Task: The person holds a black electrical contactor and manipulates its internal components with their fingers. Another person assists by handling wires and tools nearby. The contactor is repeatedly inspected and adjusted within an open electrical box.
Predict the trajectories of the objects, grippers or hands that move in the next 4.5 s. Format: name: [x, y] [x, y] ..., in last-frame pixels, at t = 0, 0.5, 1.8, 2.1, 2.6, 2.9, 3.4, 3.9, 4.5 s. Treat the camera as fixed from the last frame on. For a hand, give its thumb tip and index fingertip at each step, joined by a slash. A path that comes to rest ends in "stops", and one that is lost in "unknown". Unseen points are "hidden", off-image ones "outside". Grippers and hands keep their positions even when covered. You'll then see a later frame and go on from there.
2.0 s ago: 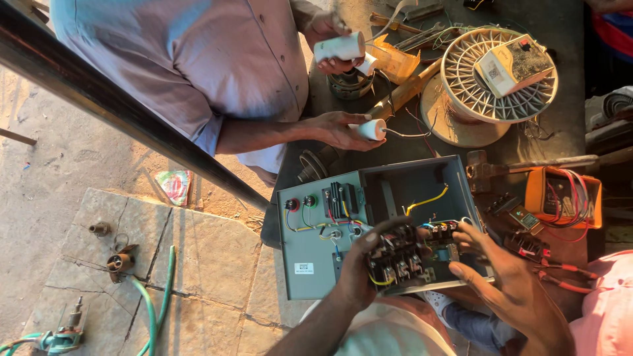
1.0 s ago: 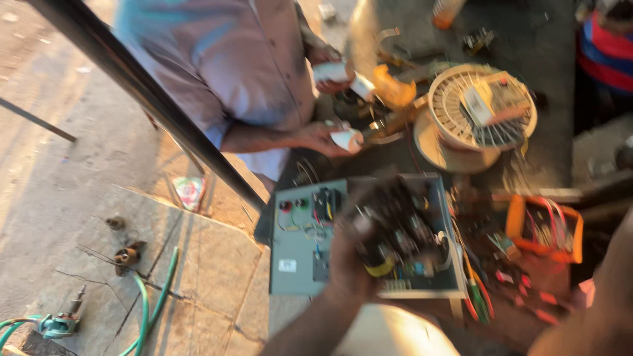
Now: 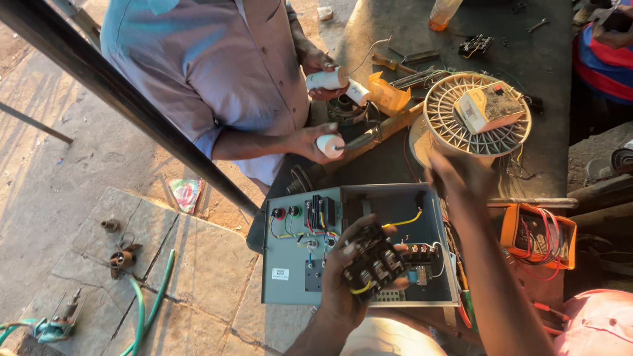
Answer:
black electrical contactor: [373, 261] [293, 252] [375, 240] [415, 232] [363, 211] [280, 239] [212, 291] [152, 275] [139, 255]
left hand: [350, 247]/[374, 217] [270, 239]/[294, 210] [360, 226]/[384, 201] [405, 216]/[426, 200] [346, 204]/[363, 186] [254, 240]/[264, 210] [181, 305]/[189, 267] [120, 286]/[137, 252] [109, 259]/[129, 232]
right hand: [437, 159]/[432, 164] [335, 59]/[339, 59] [486, 205]/[488, 191] [488, 262]/[490, 250] [451, 239]/[451, 226] [411, 240]/[402, 214] [323, 261]/[306, 230] [237, 219]/[229, 195] [216, 235]/[230, 218]

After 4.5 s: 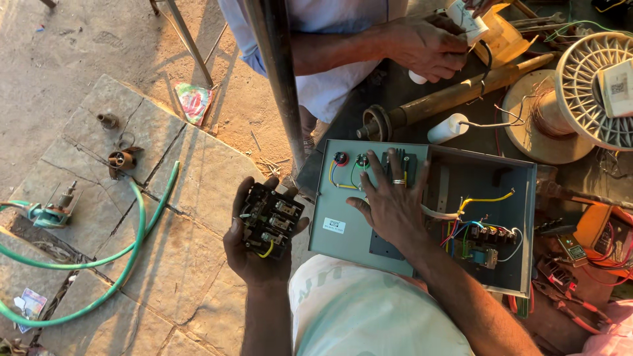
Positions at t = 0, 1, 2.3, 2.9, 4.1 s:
black electrical contactor: [269, 221] [303, 197] [323, 202] [322, 191] [340, 192]
left hand: [233, 224]/[248, 180] [272, 194]/[288, 157] [292, 200]/[308, 162] [292, 186]/[309, 151] [315, 173]/[344, 153]
right hand: [348, 201]/[365, 180] [468, 233]/[472, 222] [532, 131]/[530, 74] [483, 232]/[474, 200] [507, 182]/[502, 181]

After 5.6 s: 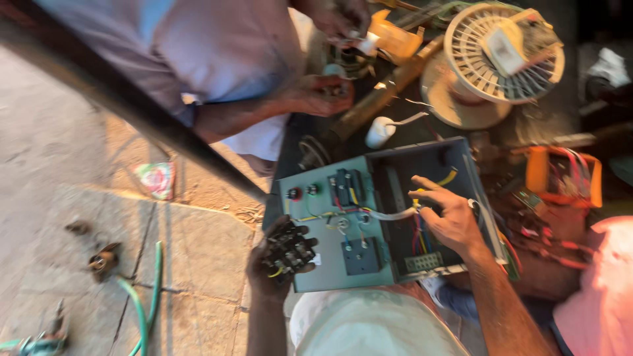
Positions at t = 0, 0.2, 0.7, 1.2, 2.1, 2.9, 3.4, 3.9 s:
black electrical contactor: [287, 249] [299, 257] [300, 271] [340, 304] outside [332, 238] [340, 225] [330, 224]
left hand: [261, 241]/[288, 215] [274, 248]/[300, 219] [275, 261]/[299, 231] [316, 301]/[339, 260] outside [320, 226]/[325, 187] [327, 214]/[336, 176] [315, 214]/[324, 178]
right hand: [420, 208]/[409, 188] [410, 180]/[412, 129] [396, 261]/[389, 258] [439, 230]/[430, 202] outside [457, 207]/[457, 175] [467, 169]/[458, 148] [454, 175]/[445, 163]

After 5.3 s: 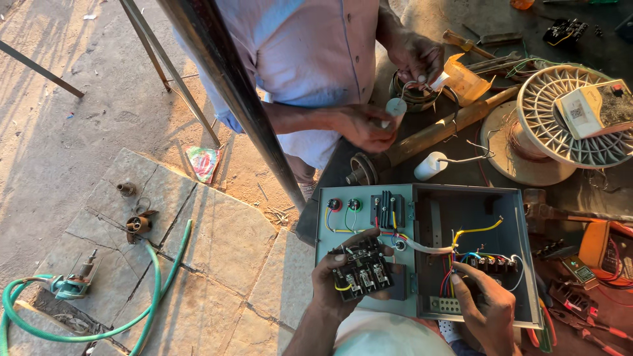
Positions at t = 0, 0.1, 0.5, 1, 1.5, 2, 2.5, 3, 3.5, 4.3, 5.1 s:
black electrical contactor: [361, 269] [363, 273] [373, 276] [336, 264] [328, 268] [351, 261] [373, 271] [378, 271] [388, 274] [404, 277] [410, 284]
left hand: [342, 257]/[379, 229] [344, 260]/[380, 233] [355, 262]/[390, 237] [322, 252]/[344, 221] [309, 251]/[342, 235] [332, 240]/[370, 237] [357, 251]/[392, 247] [364, 251]/[402, 251] [373, 252]/[409, 247] [389, 256]/[424, 248] [396, 264]/[431, 257]
right hand: [456, 278]/[460, 263] [459, 279]/[465, 264] [468, 278]/[477, 266] [418, 257]/[413, 240] [366, 250]/[374, 258] [402, 257]/[403, 268] [422, 265]/[419, 269] [428, 271]/[425, 275] [457, 254]/[460, 235] [473, 243]/[478, 236] [571, 269]/[516, 253]

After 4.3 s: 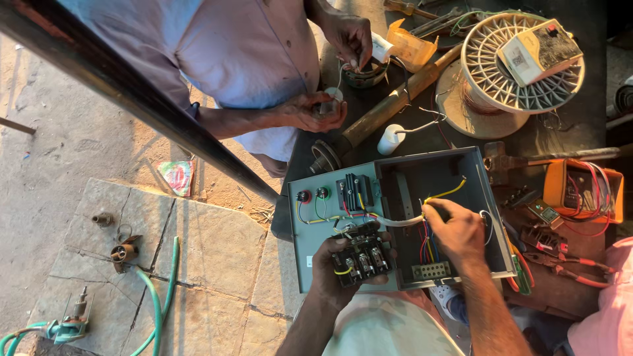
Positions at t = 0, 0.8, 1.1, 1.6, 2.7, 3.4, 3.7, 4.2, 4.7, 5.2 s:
black electrical contactor: [360, 256] [368, 262] [398, 276] [504, 322] [523, 297] [491, 279] [480, 274] [473, 272] [470, 276] [467, 279]
left hand: [342, 240]/[377, 224] [349, 245]/[385, 231] [382, 263]/[413, 243] [487, 312]/[509, 275] [517, 285]/[536, 265] [485, 267]/[513, 254] [475, 261]/[500, 252] [467, 262]/[489, 251] [464, 267]/[487, 257] [461, 269]/[483, 258]
right hand: [427, 207]/[433, 200] [505, 218]/[459, 212] [450, 218]/[436, 182] [533, 244]/[521, 207] [577, 285]/[563, 265] [534, 262]/[524, 244] [523, 249]/[517, 235] [509, 246]/[504, 235] stops

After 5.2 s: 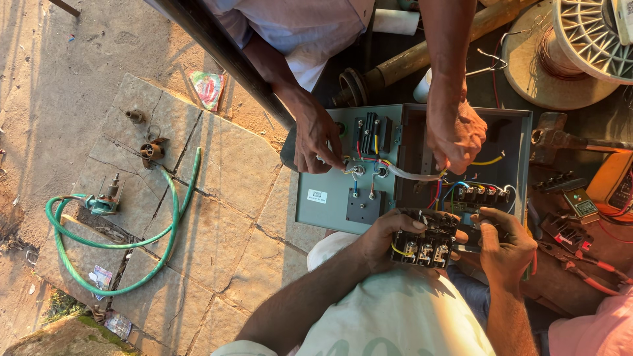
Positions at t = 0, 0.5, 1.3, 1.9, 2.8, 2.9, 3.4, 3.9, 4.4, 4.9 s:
black electrical contactor: [423, 238] [421, 238] [436, 243] [435, 245] [310, 218] [306, 215] [295, 201] [286, 159] [294, 188] [308, 216]
left hand: [419, 227]/[450, 224] [417, 226]/[449, 221] [430, 231]/[467, 224] [430, 235]/[464, 228] [291, 208]/[337, 177] [287, 205]/[333, 174] [276, 190]/[323, 164] [270, 147]/[320, 126] [278, 176]/[325, 154] [286, 205]/[342, 178]
right hand: [487, 222]/[485, 209] [485, 222]/[484, 210] [495, 227]/[494, 212] [489, 228]/[486, 213] [474, 228]/[471, 214] [471, 227]/[468, 212] [458, 219]/[453, 205] [458, 218]/[455, 205] [458, 217]/[455, 204] [468, 225]/[464, 210]

